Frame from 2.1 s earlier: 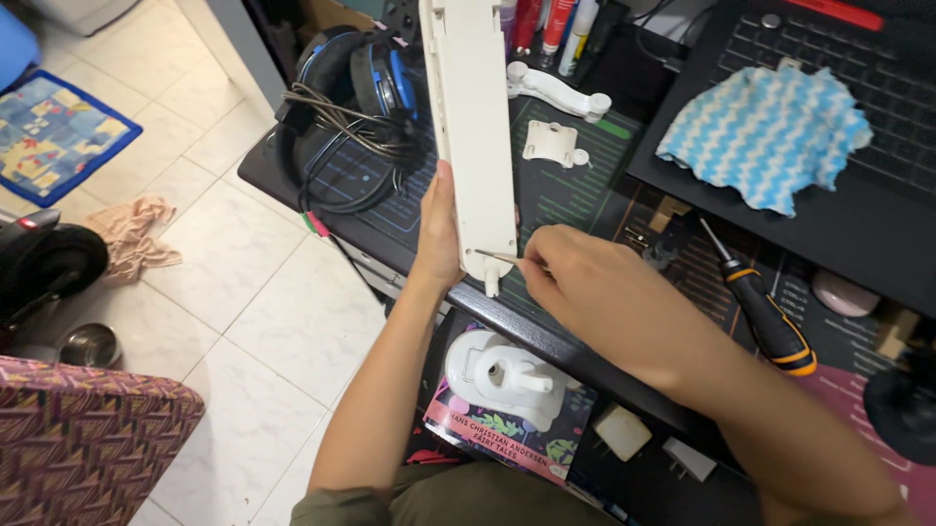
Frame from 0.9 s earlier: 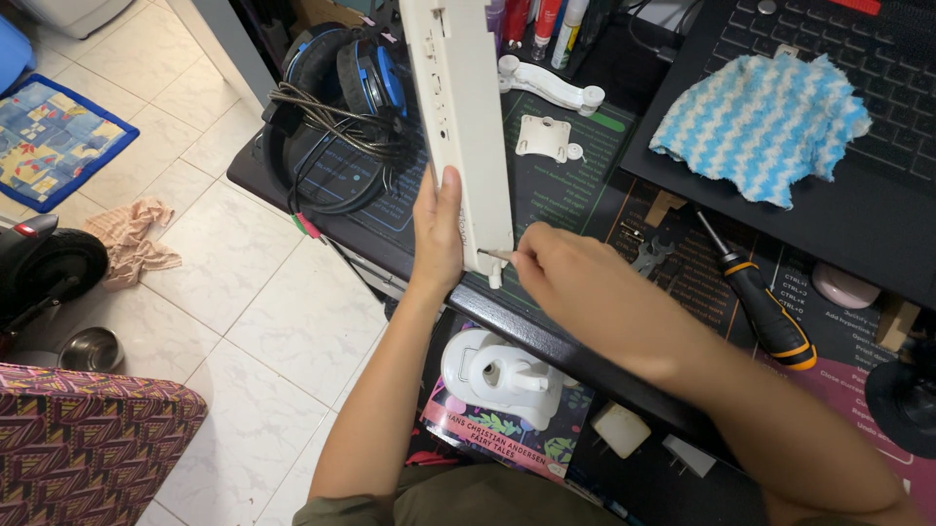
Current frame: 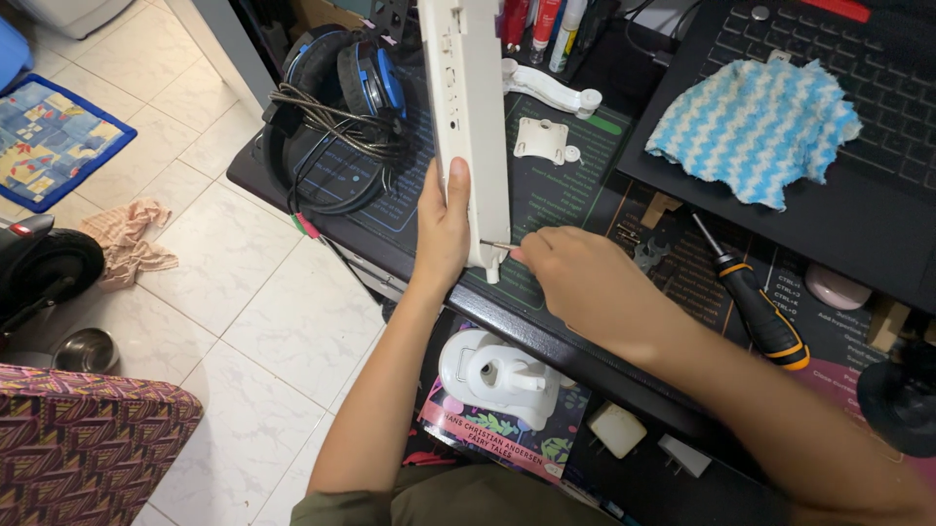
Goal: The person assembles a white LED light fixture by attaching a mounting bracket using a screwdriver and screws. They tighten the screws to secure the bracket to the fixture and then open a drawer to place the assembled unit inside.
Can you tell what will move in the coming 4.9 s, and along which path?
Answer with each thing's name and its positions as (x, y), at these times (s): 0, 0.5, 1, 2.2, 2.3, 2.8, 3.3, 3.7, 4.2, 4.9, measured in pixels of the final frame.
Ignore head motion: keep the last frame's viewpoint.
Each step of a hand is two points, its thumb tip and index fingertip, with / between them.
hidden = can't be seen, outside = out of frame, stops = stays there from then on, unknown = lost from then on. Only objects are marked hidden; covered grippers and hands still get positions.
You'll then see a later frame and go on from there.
white LED light fixture: (469, 126) (464, 128) (461, 145) (463, 153) (463, 150) (464, 154) (461, 152) (464, 152) stops
thin precision screwdriver with red cap: (509, 247) (485, 262) (468, 263) (465, 259) (463, 256) (464, 249) (473, 248) (472, 248) (475, 254) (470, 258)
left hand: (456, 163)/(474, 149) (447, 170)/(453, 154) (443, 176)/(454, 168) (445, 173)/(455, 176) (443, 173)/(455, 176) (450, 170)/(456, 179) (446, 166)/(454, 173) (448, 167)/(459, 179) (450, 171)/(456, 177) (446, 174)/(457, 185)
right hand: (520, 260)/(538, 265) (490, 264)/(498, 288) (476, 273)/(485, 298) (494, 280)/(488, 276) (504, 280)/(489, 264) (469, 253)/(486, 263) (493, 267)/(502, 258) (483, 257)/(488, 259) (483, 259)/(491, 262) (483, 272)/(499, 272)

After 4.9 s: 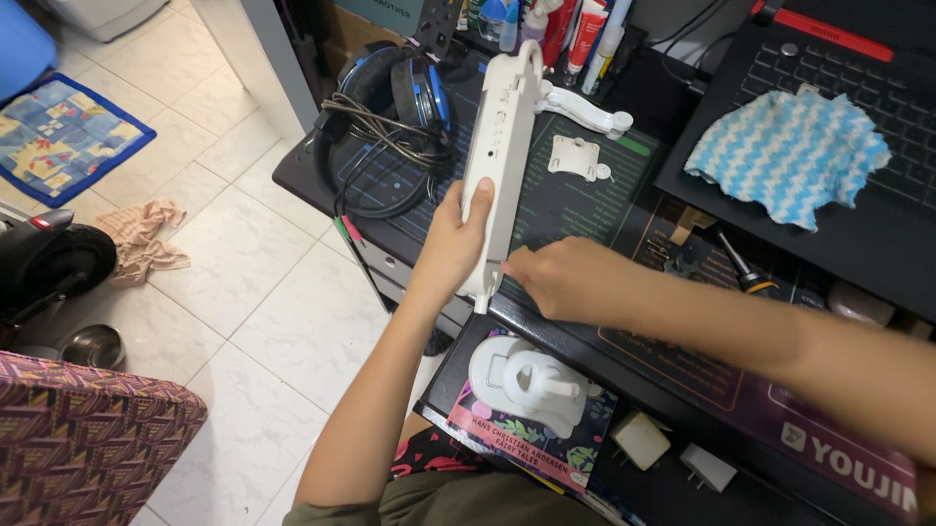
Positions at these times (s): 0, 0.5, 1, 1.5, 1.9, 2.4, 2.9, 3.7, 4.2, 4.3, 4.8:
white LED light fixture: (502, 167) (502, 165) (506, 166) (507, 169) (500, 166) (491, 158) (484, 145) (481, 148) (476, 146) (470, 146) (463, 144)
thin precision screwdriver with red cap: (500, 263) (503, 261) (499, 265) (498, 266) (495, 260) (496, 258) (550, 270) (554, 276) (545, 272) (542, 270) (535, 261)
left hand: (485, 180)/(490, 192) (486, 181)/(492, 190) (489, 187)/(491, 187) (490, 187)/(491, 198) (484, 183)/(492, 188) (466, 183)/(489, 180) (441, 181)/(512, 205) (439, 180)/(510, 203) (447, 185)/(509, 199) (447, 189)/(487, 184) (450, 205)/(464, 172)
right hand: (513, 278)/(527, 279) (507, 264)/(522, 282) (505, 271)/(519, 296) (523, 292)/(519, 262) (506, 275)/(525, 272) (533, 274)/(526, 267) (555, 289)/(555, 279) (554, 290)/(556, 283) (549, 286)/(560, 288) (552, 285)/(566, 290) (544, 269)/(564, 287)

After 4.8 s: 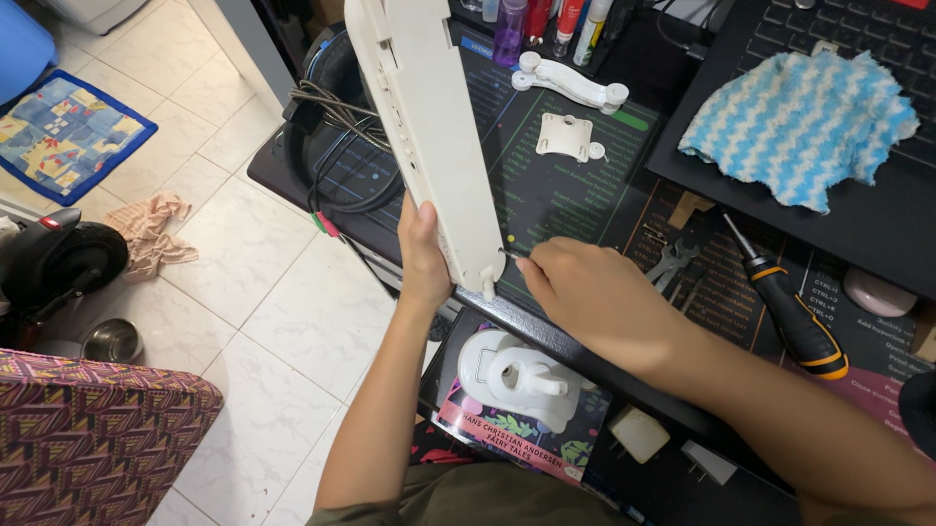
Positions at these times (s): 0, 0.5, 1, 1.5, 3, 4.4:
white LED light fixture: (436, 137) (437, 132) (469, 138) (471, 136) (433, 144) (432, 146)
thin precision screwdriver with red cap: (516, 257) (520, 248) (508, 257) (500, 256) (534, 246) (551, 235)
left hand: (423, 204)/(443, 165) (435, 205)/(430, 158) (452, 195)/(458, 164) (447, 183)/(463, 166) (402, 183)/(480, 200) (398, 183)/(477, 201)
right hand: (525, 266)/(548, 283) (524, 246)/(537, 278) (517, 255)/(517, 275) (511, 267)/(515, 278) (539, 257)/(536, 243) (562, 247)/(559, 232)

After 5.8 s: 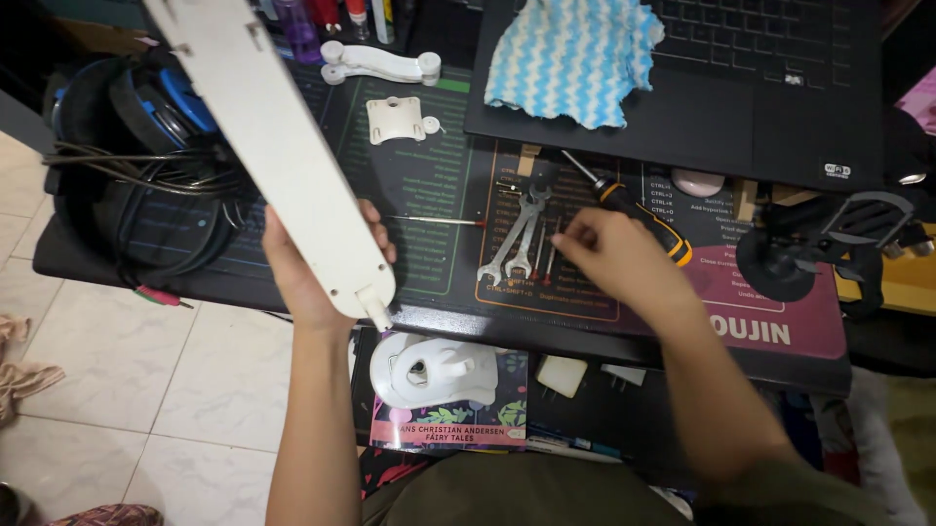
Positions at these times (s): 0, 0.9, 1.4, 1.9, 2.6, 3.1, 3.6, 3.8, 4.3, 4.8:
white LED light fixture: (278, 146) (284, 159) (290, 176) (304, 181) (287, 165) (293, 163) (288, 179) (290, 181) (297, 186) (297, 186)
thin precision screwdriver with red cap: (553, 251) (492, 267) (430, 294) (427, 295) (564, 242) (552, 250) (533, 262) stops
thin precision screwdriver with red cap: (538, 251) (538, 251) (538, 251) (538, 251) (538, 251) (552, 241) (446, 313) (431, 317) (432, 308) (381, 326)
left hand: (260, 210)/(357, 201) (263, 217)/(368, 214) (269, 226)/(362, 214) (280, 228)/(372, 219) (269, 223)/(367, 213) (272, 224)/(366, 212) (266, 230)/(359, 214) (268, 232)/(359, 214) (274, 232)/(367, 219) (276, 231)/(367, 217)
right hand: (554, 242)/(571, 241) (496, 276)/(494, 268) (453, 301)/(446, 288) (454, 297)/(445, 290) (567, 237)/(573, 228) (548, 245)/(564, 245) (463, 321)/(461, 321) (453, 329)/(453, 324) (453, 314)/(454, 303) (421, 342)/(426, 318)

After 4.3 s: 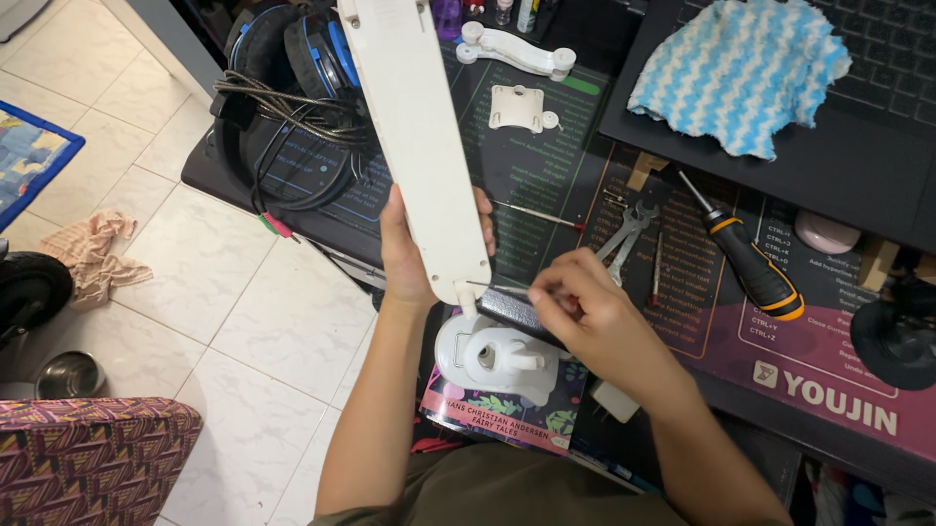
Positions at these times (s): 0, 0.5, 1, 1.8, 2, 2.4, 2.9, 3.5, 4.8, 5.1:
white LED light fixture: (418, 146) (418, 146) (412, 143) (429, 138) (444, 127) (437, 118) (428, 115) (426, 116) (403, 133) (409, 132)
thin precision screwdriver with red cap: (524, 291) (485, 295) (470, 295) (478, 287) (488, 271) (483, 262) (473, 254) (473, 256) (512, 262) (508, 260)
left hand: (388, 186)/(473, 191) (389, 186)/(473, 189) (385, 187)/(473, 194) (410, 186)/(439, 152) (430, 184)/(444, 151) (431, 174)/(443, 157) (423, 167)/(437, 157) (421, 168)/(435, 156) (378, 182)/(470, 190) (387, 185)/(472, 189)
right hand: (535, 302)/(537, 292) (508, 321)/(517, 299) (487, 325)/(491, 307) (499, 319)/(499, 302) (502, 282)/(505, 285) (491, 271)/(496, 295) (520, 278)/(492, 254) (498, 279)/(497, 268) (527, 279)/(533, 270) (522, 274)/(537, 278)

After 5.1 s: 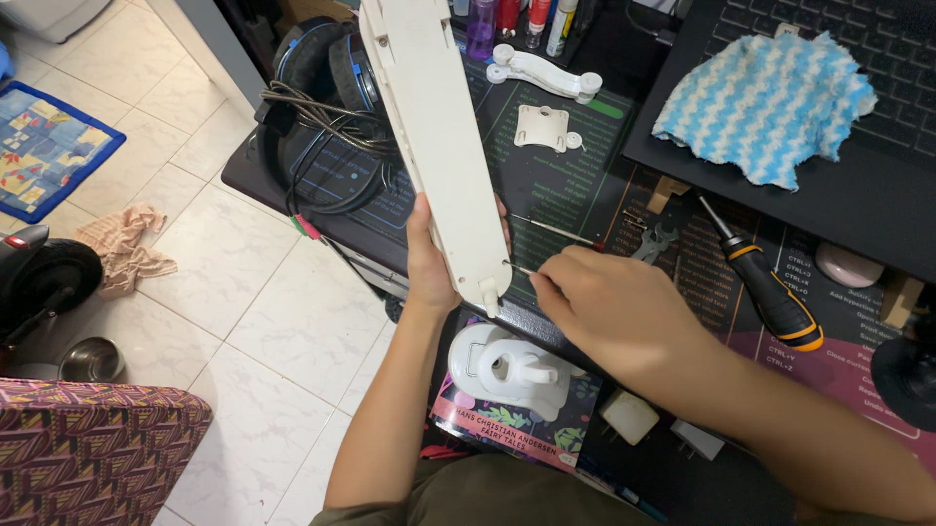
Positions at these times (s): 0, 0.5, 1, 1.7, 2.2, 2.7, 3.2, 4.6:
thin precision screwdriver with red cap: (557, 231) (557, 231) (557, 231) (557, 231) (557, 231) (558, 207) (561, 251) (505, 301)
thin precision screwdriver with red cap: (529, 272) (527, 267) (526, 266) (700, 258) (685, 275) (664, 299) stops
left hand: (415, 194)/(495, 203) (428, 199)/(467, 176) (424, 197)/(461, 173) (408, 189)/(487, 201) (403, 191)/(481, 197) (395, 191)/(479, 198) (400, 195)/(481, 197) (418, 198)/(492, 201)
right hand: (539, 287)/(553, 292) (531, 284)/(556, 296) (546, 295)/(541, 283) (686, 266)/(696, 246) (635, 271)/(637, 240) (579, 222)/(583, 214) (582, 253)/(582, 240) (536, 336)/(525, 314)

